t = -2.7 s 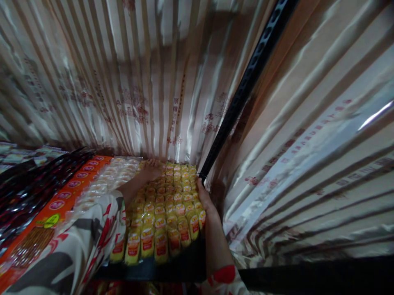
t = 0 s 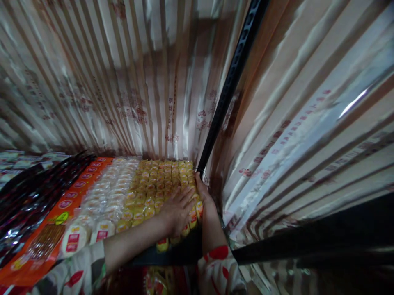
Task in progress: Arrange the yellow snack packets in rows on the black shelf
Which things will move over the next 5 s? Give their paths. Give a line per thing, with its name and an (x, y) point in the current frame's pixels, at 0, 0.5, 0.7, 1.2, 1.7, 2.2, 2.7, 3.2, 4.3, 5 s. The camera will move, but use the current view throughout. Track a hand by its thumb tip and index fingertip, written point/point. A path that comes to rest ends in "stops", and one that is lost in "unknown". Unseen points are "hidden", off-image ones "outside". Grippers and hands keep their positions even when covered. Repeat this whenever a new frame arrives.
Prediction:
left hand: (194, 218)/(197, 199) (181, 263)/(191, 238) (173, 256)/(188, 239) (172, 260)/(187, 241) (171, 264)/(187, 243) (172, 284)/(188, 260) outside/(184, 279) outside outside (133, 268)/(138, 242)
right hand: (196, 172)/(186, 176) (196, 172)/(194, 167) (196, 172)/(194, 168) (194, 174)/(192, 170) (196, 174)/(194, 171) (210, 188)/(204, 186) (204, 203)/(201, 194) (201, 208)/(203, 198) (157, 255)/(154, 244) (156, 245)/(159, 241)

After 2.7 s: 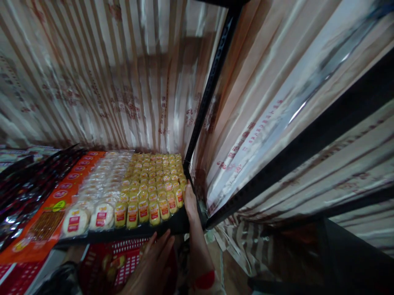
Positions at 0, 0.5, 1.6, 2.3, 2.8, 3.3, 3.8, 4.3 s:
left hand: (159, 262)/(173, 237) (160, 277)/(175, 249) outside/(145, 265) (131, 237)/(135, 217) (124, 239)/(120, 219) (128, 233)/(123, 215) (128, 235)/(124, 216) (129, 242)/(130, 222)
right hand: (189, 185)/(188, 180) (187, 189)/(189, 182) (151, 225)/(149, 218) (150, 218)/(152, 216) (154, 220)/(154, 215) (153, 213)/(158, 198) (156, 219)/(162, 203) (158, 224)/(159, 208)

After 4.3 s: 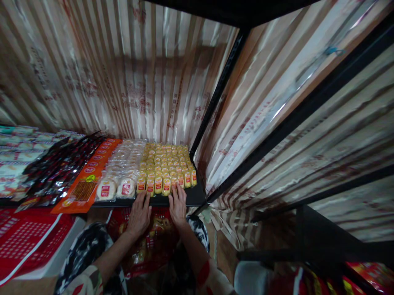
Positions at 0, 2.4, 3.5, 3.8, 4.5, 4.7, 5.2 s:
yellow snack packet with red label: hidden hidden (151, 218) (156, 222) (175, 217) (183, 205) (187, 188)

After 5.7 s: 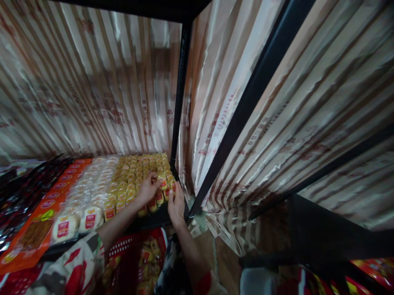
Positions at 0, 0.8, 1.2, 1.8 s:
yellow snack packet with red label: (163, 182) (173, 159) stops
left hand: (161, 181)/(159, 178) (172, 158)/(174, 154) (172, 160)/(173, 157) (173, 160)/(174, 158)
right hand: (172, 191)/(176, 182) (169, 193)/(174, 182) (174, 175)/(178, 167) (175, 166)/(174, 160)

